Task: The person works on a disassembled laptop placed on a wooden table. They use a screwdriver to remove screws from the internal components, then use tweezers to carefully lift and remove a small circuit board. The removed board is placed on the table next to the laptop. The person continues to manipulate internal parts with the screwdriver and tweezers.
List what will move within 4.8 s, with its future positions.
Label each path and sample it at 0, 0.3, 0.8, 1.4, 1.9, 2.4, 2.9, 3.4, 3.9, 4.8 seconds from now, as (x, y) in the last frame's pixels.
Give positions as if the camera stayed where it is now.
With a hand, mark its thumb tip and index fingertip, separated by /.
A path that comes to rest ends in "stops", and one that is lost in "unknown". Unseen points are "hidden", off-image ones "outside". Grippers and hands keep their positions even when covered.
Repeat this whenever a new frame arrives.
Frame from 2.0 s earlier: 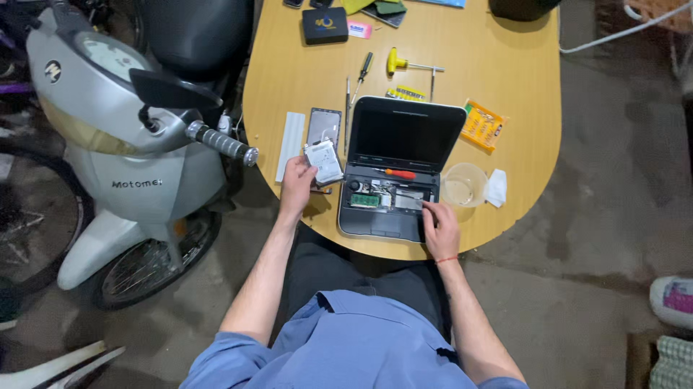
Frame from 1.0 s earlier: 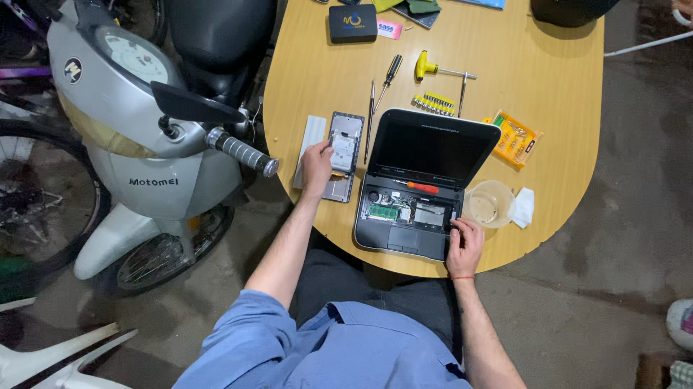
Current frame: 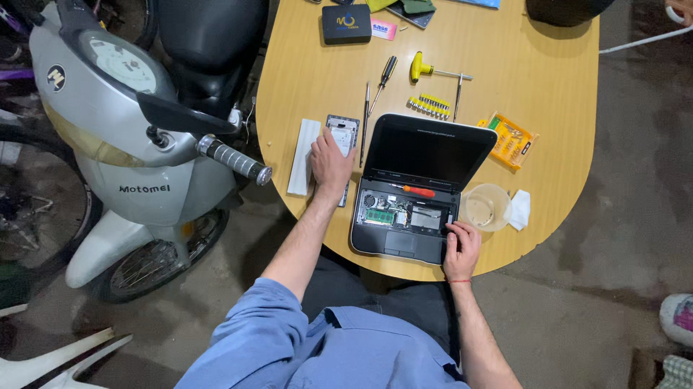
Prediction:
red-handled screwdriver: (416, 190) (416, 190) (416, 190) (416, 190) (416, 190) (445, 207) (452, 222) (450, 219) (431, 218) (425, 223)
left hand: (357, 150)/(326, 130) (354, 152)/(327, 124) (359, 145)/(329, 118) (364, 209)/(365, 193) (356, 213)/(358, 194) (364, 211)/(363, 192) stops
right hand: (452, 231)/(446, 224) (452, 231)/(446, 225) (453, 231)/(448, 223) (438, 208)/(440, 198) (421, 197)/(425, 188) (447, 217)/(454, 205) (465, 222)/(458, 218) (461, 219)/(458, 215) (426, 219)/(435, 210) (420, 220)/(421, 217)

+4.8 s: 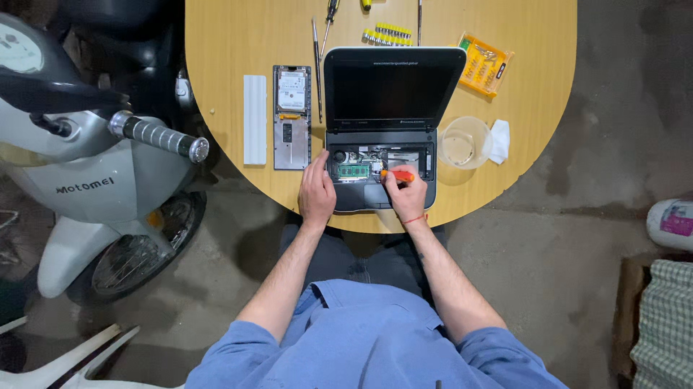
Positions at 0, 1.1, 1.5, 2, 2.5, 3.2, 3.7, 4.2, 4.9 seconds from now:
red-handled screwdriver: (396, 175) (396, 174) (396, 174) (394, 175) (400, 172) (365, 174) stops
right hand: (391, 172)/(392, 169) (387, 172)/(390, 168) (386, 173)/(389, 169) (383, 173)/(387, 169) (388, 169)/(391, 165) (354, 173)/(358, 167) stops

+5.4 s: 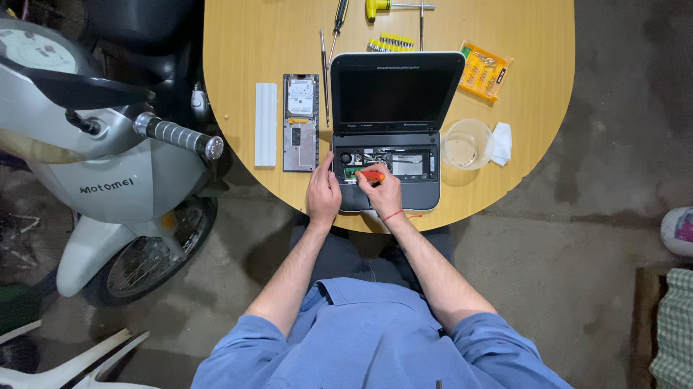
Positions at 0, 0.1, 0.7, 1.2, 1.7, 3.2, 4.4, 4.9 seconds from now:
red-handled screwdriver: (369, 175) (370, 175) (409, 168) (407, 171) (391, 138) (404, 138) stops
clear plastic cup: (468, 145) (468, 145) (468, 145) (468, 145) (468, 145) (476, 149) (476, 116) (476, 116)
white tissue: (500, 144) (500, 144) (500, 144) (500, 144) (500, 144) (500, 144) (513, 137) (527, 129)
right hand: (358, 174)/(362, 169) (358, 174)/(363, 169) (398, 165)/(402, 161) (397, 169)/(401, 161) (390, 140)/(391, 135) (482, 172)/(496, 159) (509, 151)/(526, 139) (487, 149)/(489, 151)

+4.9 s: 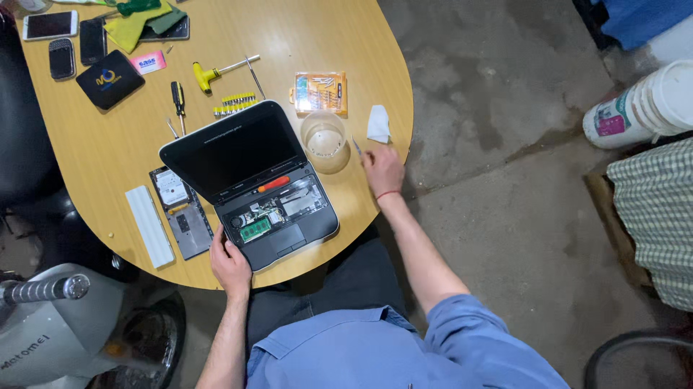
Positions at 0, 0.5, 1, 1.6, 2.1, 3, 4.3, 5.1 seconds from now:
metal tweezers: (360, 150) (363, 157) (312, 201) (281, 221) (281, 221) (278, 219) (275, 217) (281, 216)
left hand: (227, 245)/(222, 227) (226, 246)/(221, 228) (234, 233)/(229, 215) (228, 243)/(223, 227) (234, 243)/(230, 225) stops
right hand: (361, 155)/(365, 156) (368, 169)/(372, 171) (320, 203)/(320, 198) (287, 203)/(289, 203) (284, 210)/(286, 205) (278, 211)/(283, 208) (276, 212)/(278, 208) (285, 209)/(286, 205)

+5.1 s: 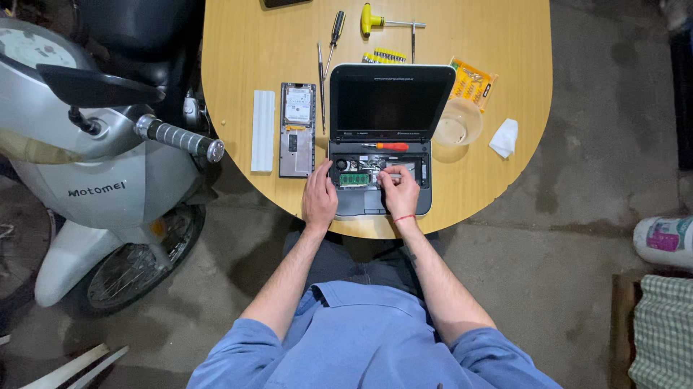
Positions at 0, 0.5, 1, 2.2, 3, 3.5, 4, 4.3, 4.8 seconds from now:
green RAM circuit board: (354, 179) (354, 178) (353, 179) (365, 160) (387, 164) (392, 167) (371, 175) (369, 179) (375, 177)
metal tweezers: (377, 177) (378, 175) (376, 177) (388, 160) (406, 169) (410, 171) (391, 172) (390, 176) (401, 170)
right hand: (382, 173)/(383, 170) (384, 172)/(386, 168) (382, 172)/(384, 170) (395, 157)/(399, 154) (413, 168)/(417, 165) (417, 170)/(420, 168) (396, 169)/(398, 166) (394, 174)/(397, 170) (405, 172)/(405, 169)

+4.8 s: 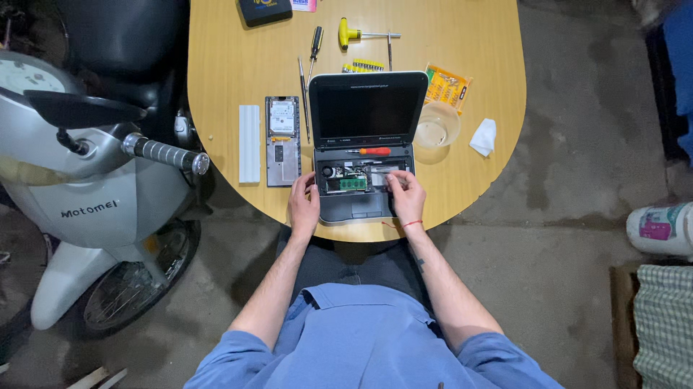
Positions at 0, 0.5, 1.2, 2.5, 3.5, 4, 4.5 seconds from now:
metal tweezers: (387, 174) (391, 174) (407, 179) (394, 192) (404, 194) stops
left hand: (314, 188)/(314, 175) (314, 188)/(314, 175) (318, 192)/(315, 180) (320, 193)/(319, 181) (312, 144)/(307, 143) (312, 139)/(304, 137) (310, 152)/(312, 161)
right hand: (389, 175)/(390, 172) (402, 179)/(404, 167) (418, 185)/(413, 175) (402, 194)/(396, 189) (438, 180)/(431, 176) stops

